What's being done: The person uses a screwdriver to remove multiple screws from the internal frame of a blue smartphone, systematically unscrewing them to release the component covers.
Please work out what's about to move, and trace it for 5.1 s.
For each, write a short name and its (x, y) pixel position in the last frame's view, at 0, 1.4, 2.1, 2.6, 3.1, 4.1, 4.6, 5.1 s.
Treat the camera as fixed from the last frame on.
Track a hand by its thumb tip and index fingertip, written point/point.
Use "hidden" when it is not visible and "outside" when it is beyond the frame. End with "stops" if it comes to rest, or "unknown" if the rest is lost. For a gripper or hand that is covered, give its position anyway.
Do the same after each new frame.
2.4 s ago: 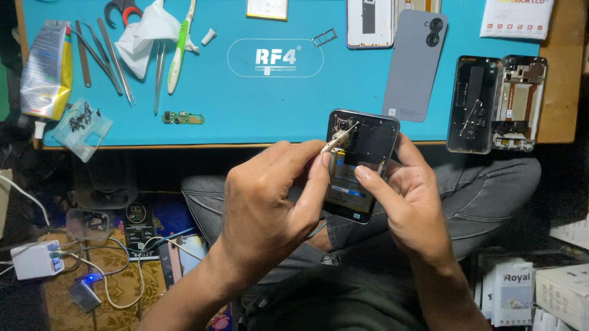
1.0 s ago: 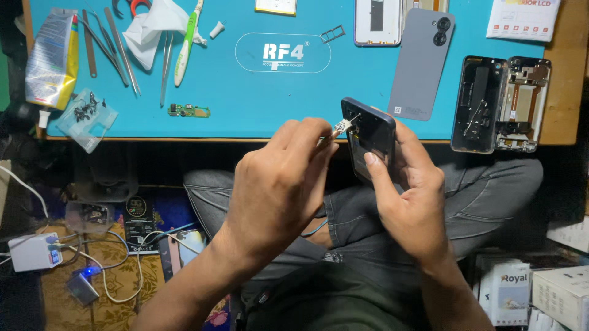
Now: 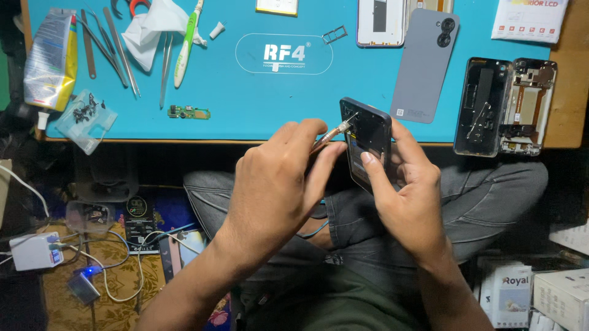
blue smartphone with exposed internals: (367, 145) (371, 170) (376, 167) (373, 162) (371, 159) stops
small metal precision screwdriver: (326, 139) (313, 146) (331, 147) (323, 145) (320, 141) (321, 136) (278, 101) (277, 101)
left hand: (339, 149)/(324, 137) (316, 152)/(318, 145) (323, 157)/(318, 165) (324, 156)/(311, 166) (317, 149)/(307, 168) (320, 144)/(311, 152) (276, 107)/(264, 113) (280, 104)/(263, 85)
right hand: (365, 155)/(375, 114) (375, 170)/(376, 133) (375, 178)/(384, 140) (371, 174)/(381, 135) (368, 170)/(379, 132) (368, 163)/(377, 128) (375, 160)/(387, 124) (372, 159)/(380, 123)

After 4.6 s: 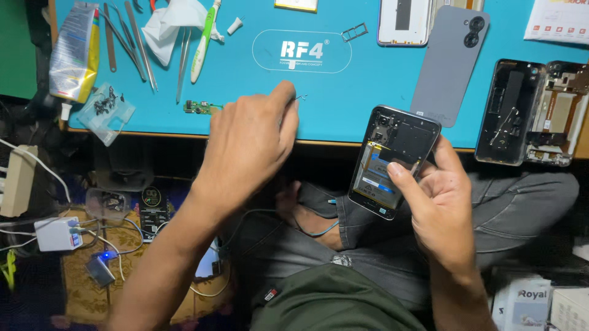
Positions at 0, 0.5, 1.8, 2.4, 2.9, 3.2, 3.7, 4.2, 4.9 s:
blue smartphone with exposed internals: (393, 162) (390, 161) (378, 170) (375, 168) (376, 169) (376, 169) (378, 174) (378, 178) (363, 183)
small metal precision screwdriver: (294, 100) (292, 100) (360, 163) (356, 156) (352, 159) (345, 164) (310, 130) (206, 132) (366, 166)
left hand: (292, 106)/(279, 112) (296, 103)/(279, 83) (342, 167)/(341, 186) (351, 164)/(331, 181) (355, 168)/(344, 169) (350, 169)/(341, 165) (292, 161)/(310, 90) (290, 100)/(280, 101) (359, 177)/(360, 172)
right hand: (391, 164)/(405, 127) (388, 163)/(399, 126) (379, 181)/(388, 135) (373, 175)/(380, 130) (375, 177)/(383, 131) (374, 176)/(384, 130) (378, 174)/(389, 130) (381, 178)/(391, 134) (369, 183)/(373, 134)

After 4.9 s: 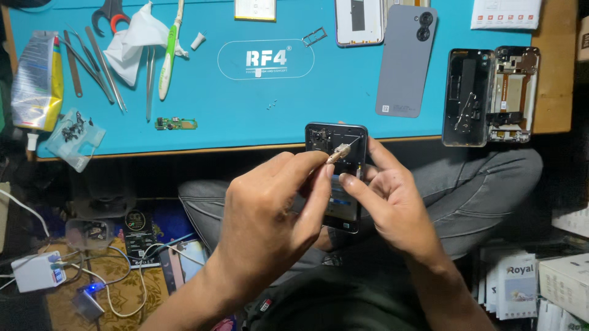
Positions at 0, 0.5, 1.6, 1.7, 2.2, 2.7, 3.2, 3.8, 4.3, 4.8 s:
blue smartphone with exposed internals: (338, 177) (343, 170) (329, 163) (330, 162) (334, 162) (333, 169) (339, 179) (343, 171) (348, 179) (348, 171)
small metal precision screwdriver: (331, 159) (325, 170) (299, 159) (304, 155) (311, 147) (268, 133) (182, 156) (314, 170) (326, 183) (332, 180)
left hand: (326, 170)/(327, 165) (325, 184)/(311, 200) (305, 168)/(301, 154) (302, 165)/(299, 159) (306, 156)/(293, 170) (267, 157)/(263, 96) (255, 113)/(249, 117) (308, 178)/(309, 175) (322, 193)/(323, 188) (307, 196)/(324, 187)
right hand: (342, 176)/(341, 129) (348, 180)/(345, 133) (331, 167)/(329, 121) (332, 168)/(331, 122) (336, 166)/(332, 118) (336, 165)/(335, 121) (344, 172)/(341, 130) (346, 168)/(345, 127) (349, 181)/(349, 136) (347, 180)/(352, 134)

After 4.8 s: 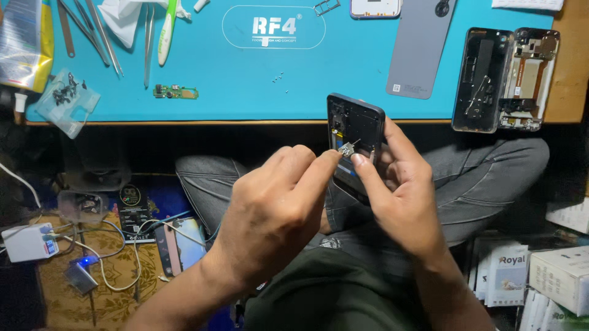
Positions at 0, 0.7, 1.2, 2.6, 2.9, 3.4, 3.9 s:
blue smartphone with exposed internals: (355, 147) (353, 137) (354, 136) (361, 133) (362, 139) (361, 143) (354, 150)
small metal precision screwdriver: (341, 153) (331, 148) (329, 149) (305, 134) (179, 145) (259, 78) (351, 164)
left hand: (314, 168)/(333, 160) (325, 156)/(303, 185) (328, 159)/(311, 180) (307, 154)/(307, 116) (265, 97)/(250, 104) (240, 109)/(263, 53) (345, 177)/(346, 172)
right hand: (354, 157)/(362, 109) (351, 148)/(357, 101) (353, 146)/(360, 98) (359, 137)/(372, 91) (361, 143)/(370, 97) (365, 144)/(368, 104) (361, 156)/(365, 108)

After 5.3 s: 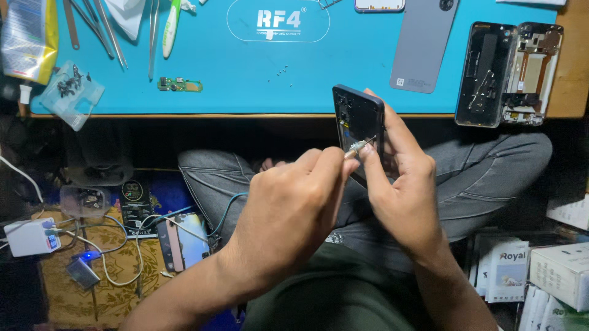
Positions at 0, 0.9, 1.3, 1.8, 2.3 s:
blue smartphone with exposed internals: (360, 135) (360, 129) (357, 126) (359, 139) (367, 147)
small metal precision screwdriver: (350, 154) (351, 146) (345, 145) (296, 102) (256, 67)
left hand: (353, 168)/(333, 181) (345, 155)/(332, 168) (346, 158)/(327, 171) (270, 93)/(254, 100) (269, 82)/(257, 49)
right hand: (365, 147)/(370, 95) (364, 141)/(369, 87) (357, 137)/(367, 83) (365, 137)/(367, 95) (382, 142)/(375, 105)

